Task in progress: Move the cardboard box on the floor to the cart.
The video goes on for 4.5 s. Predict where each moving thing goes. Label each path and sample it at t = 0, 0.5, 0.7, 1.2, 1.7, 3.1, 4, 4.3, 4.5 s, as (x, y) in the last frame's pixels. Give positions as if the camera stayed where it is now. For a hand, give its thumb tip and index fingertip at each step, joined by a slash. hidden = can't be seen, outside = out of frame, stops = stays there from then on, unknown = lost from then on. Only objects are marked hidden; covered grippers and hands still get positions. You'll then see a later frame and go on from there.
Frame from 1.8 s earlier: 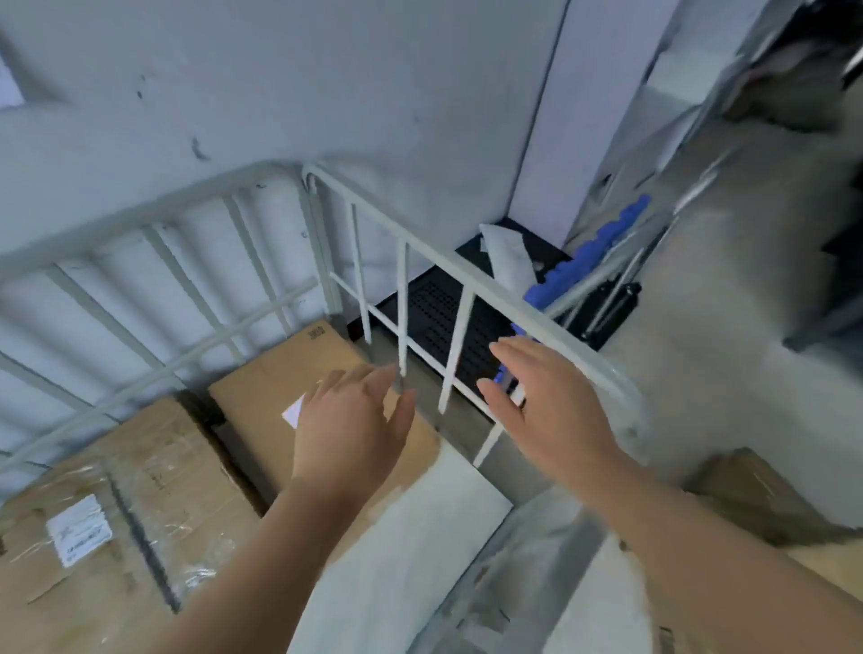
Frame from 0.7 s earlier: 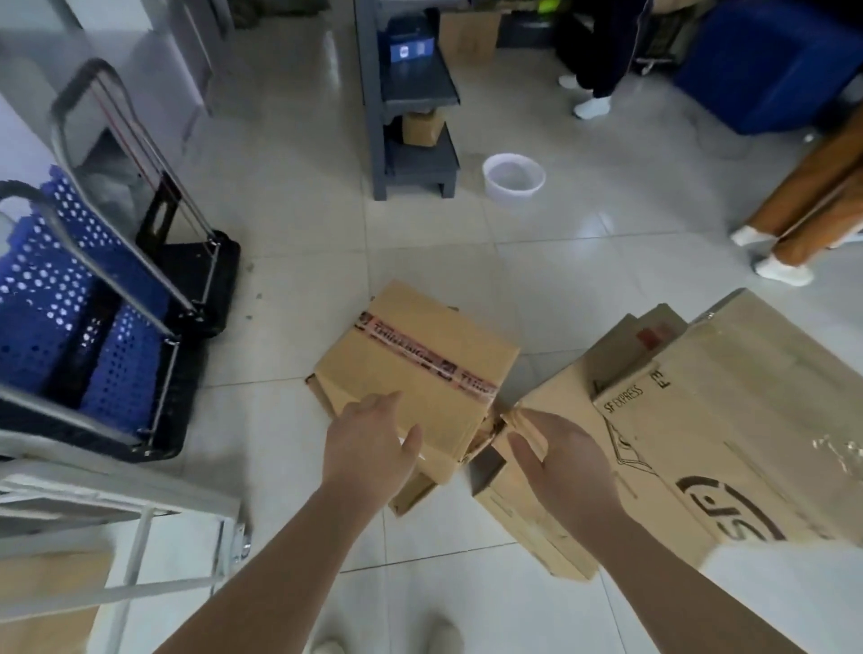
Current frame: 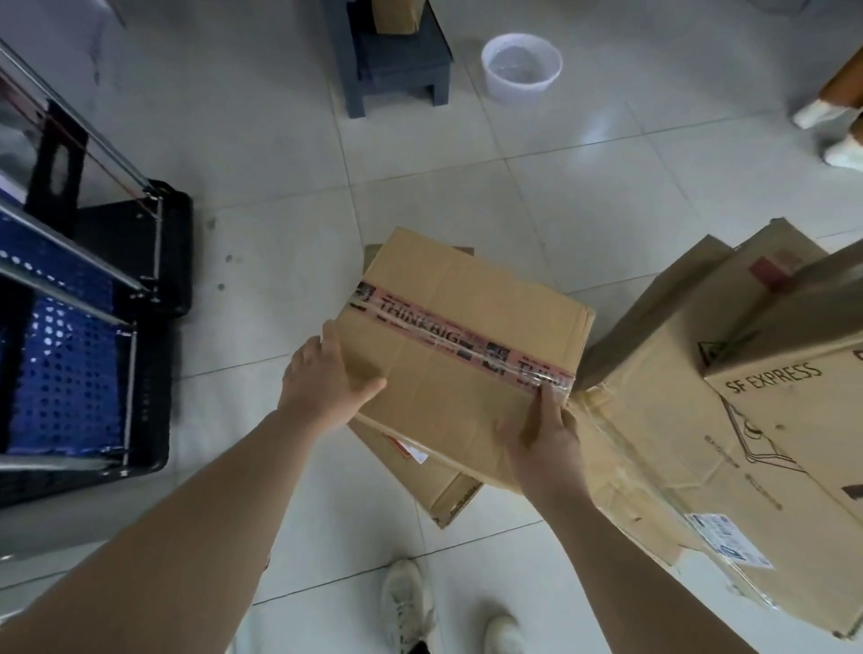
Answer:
cardboard box with pink THINKBIG tape: (458, 353) (450, 351) (442, 341) (17, 368) hidden hidden outside outside outside
left hand: (387, 378)/(330, 327) (387, 378)/(324, 344) (371, 390)/(290, 363) outside unknown
right hand: (502, 422)/(539, 382) (502, 399)/(552, 355) (505, 385)/(556, 325) (356, 345)/(450, 39) unknown

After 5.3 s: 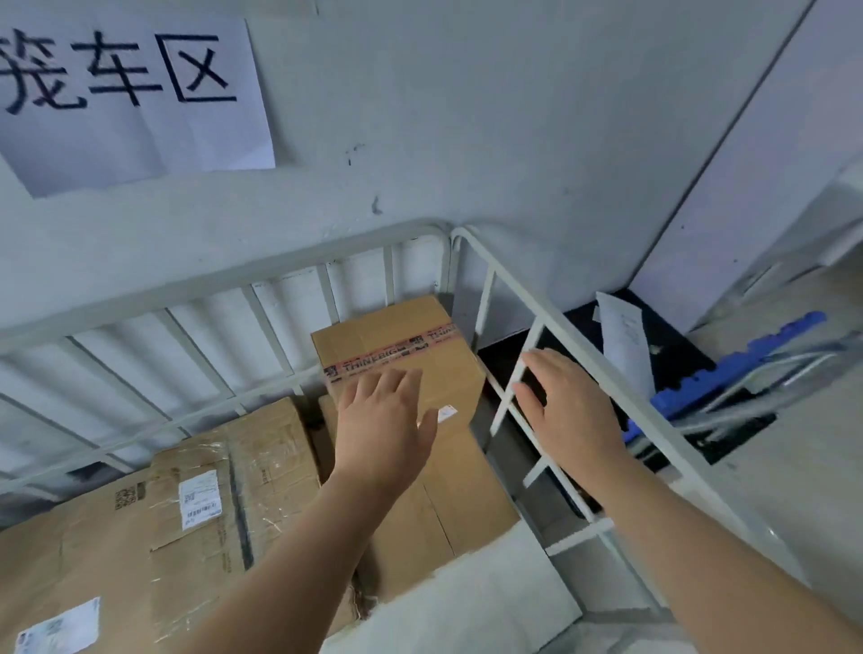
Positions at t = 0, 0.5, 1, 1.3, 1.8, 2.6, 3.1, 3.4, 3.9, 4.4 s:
left hand: (435, 401)/(418, 364) outside unknown
right hand: (515, 381)/(522, 366) outside unknown

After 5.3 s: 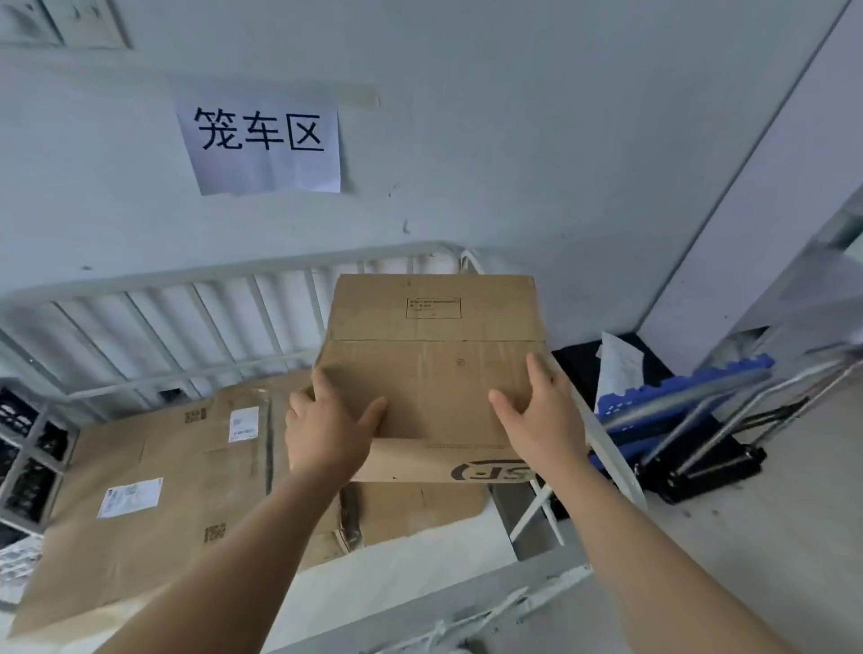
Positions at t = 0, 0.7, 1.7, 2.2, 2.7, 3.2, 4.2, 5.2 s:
SF Express cardboard box: (434, 371) (435, 403) (431, 427) (433, 435) stops
left hand: (383, 395)/(317, 368) (411, 421)/(359, 420) (417, 462)/(374, 452) (417, 417)/(398, 406) (479, 387)/(471, 368) (680, 557)/(667, 527) outside outside
right hand: (492, 386)/(532, 349) (473, 405)/(491, 381) (470, 440)/(482, 413) (476, 414)/(481, 402) (535, 381)/(545, 365) (792, 648)/(822, 632) outside outside

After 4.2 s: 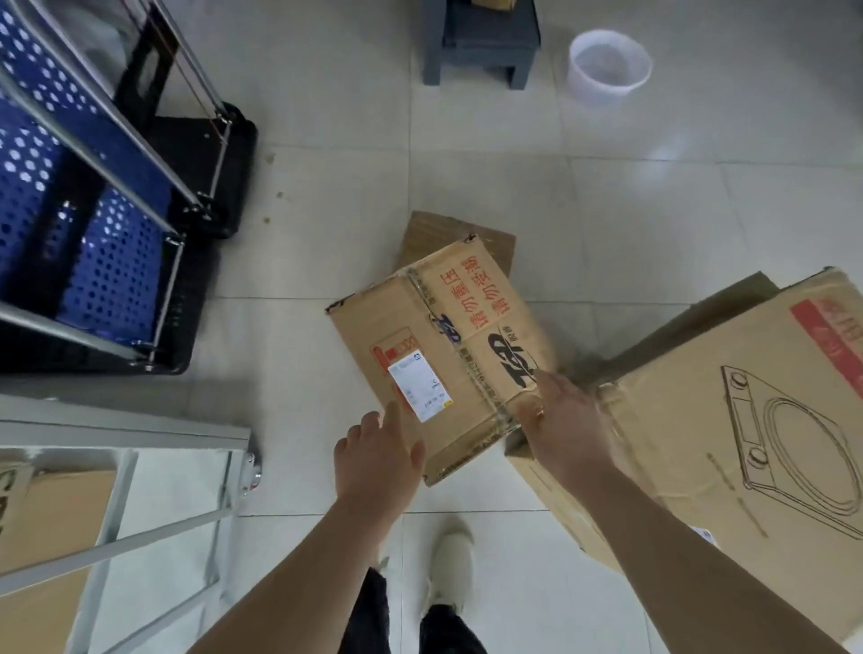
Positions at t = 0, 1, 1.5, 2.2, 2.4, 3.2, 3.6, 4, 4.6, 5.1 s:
TOP cardboard box with red lettering: (442, 351) (446, 345) (411, 313) (401, 316) (382, 301) hidden hidden hidden hidden hidden
left hand: (421, 430)/(393, 393) (449, 426)/(416, 394) (379, 391)/(357, 349) (347, 365)/(304, 339) (322, 363)/(267, 337) unknown
right hand: (523, 399)/(533, 377) (501, 380)/(533, 334) (479, 374)/(496, 334) (464, 351)/(497, 321) (460, 340)/(496, 305) unknown

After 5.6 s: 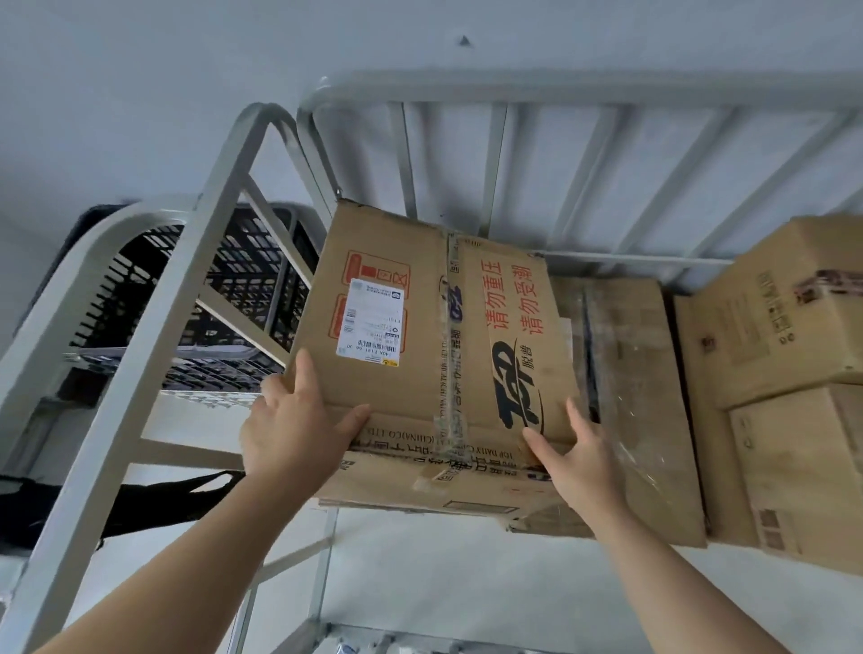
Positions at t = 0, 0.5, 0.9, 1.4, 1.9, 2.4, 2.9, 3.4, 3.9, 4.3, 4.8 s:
TOP cardboard box with red lettering: (438, 351) (424, 338) (418, 337) (415, 339) (403, 361) stops
left hand: (369, 399)/(299, 345) (376, 424)/(308, 360) (368, 437)/(306, 373) (362, 425)/(317, 389) (470, 411)/(451, 377) unknown
right hand: (523, 430)/(568, 393) (497, 410)/(539, 369) (478, 428)/(520, 382) (487, 424)/(511, 393) (615, 447)/(659, 397) unknown

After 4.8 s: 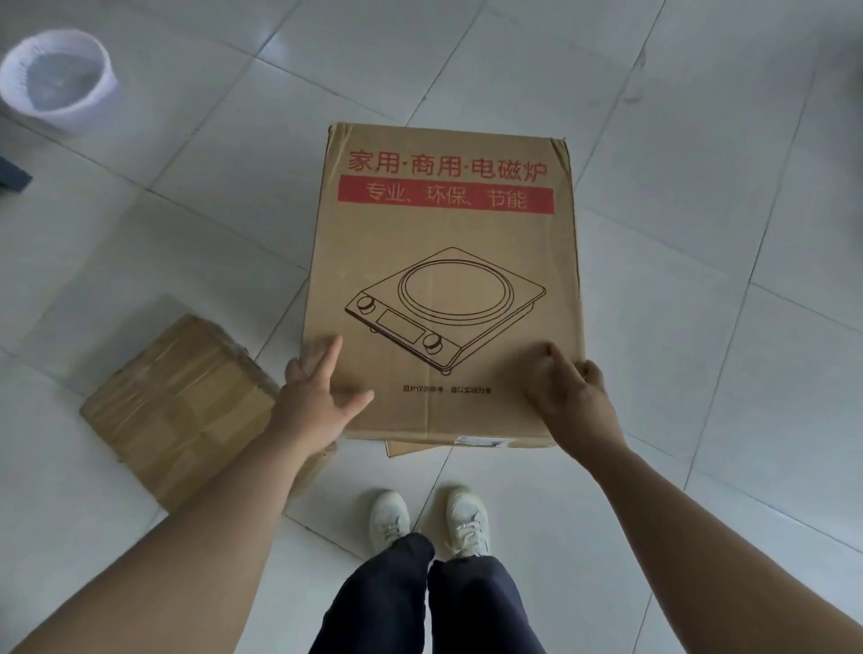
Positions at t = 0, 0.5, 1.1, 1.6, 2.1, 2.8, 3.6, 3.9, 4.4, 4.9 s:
induction cooker cardboard box: (445, 290) (441, 271) (156, 106) hidden hidden hidden hidden hidden hidden outside
left hand: (372, 390)/(336, 335) (363, 361)/(312, 299) outside unknown
right hand: (530, 392)/(551, 348) (539, 340)/(575, 305) (441, 205)/(508, 91) unknown

